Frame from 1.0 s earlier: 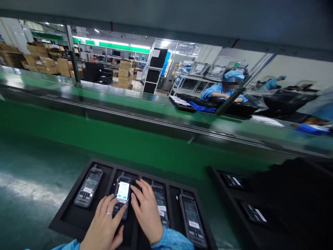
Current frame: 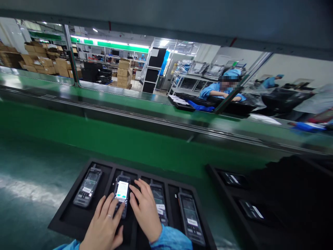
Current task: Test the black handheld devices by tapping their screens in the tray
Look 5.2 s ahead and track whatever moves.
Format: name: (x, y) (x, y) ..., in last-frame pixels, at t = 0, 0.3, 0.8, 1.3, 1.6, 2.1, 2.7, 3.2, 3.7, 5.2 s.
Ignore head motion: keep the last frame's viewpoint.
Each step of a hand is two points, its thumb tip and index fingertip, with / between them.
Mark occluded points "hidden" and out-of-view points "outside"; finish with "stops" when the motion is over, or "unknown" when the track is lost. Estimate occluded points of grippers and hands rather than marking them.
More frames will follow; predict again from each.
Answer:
right hand: (135, 193)/(129, 186) (135, 192)/(130, 185) (136, 192)/(130, 185) (136, 192)/(130, 186) (135, 192)/(130, 185) (135, 192)/(130, 186) (135, 192)/(130, 186) (134, 192)/(130, 186) (135, 190)/(130, 182) (130, 197)/(123, 191)

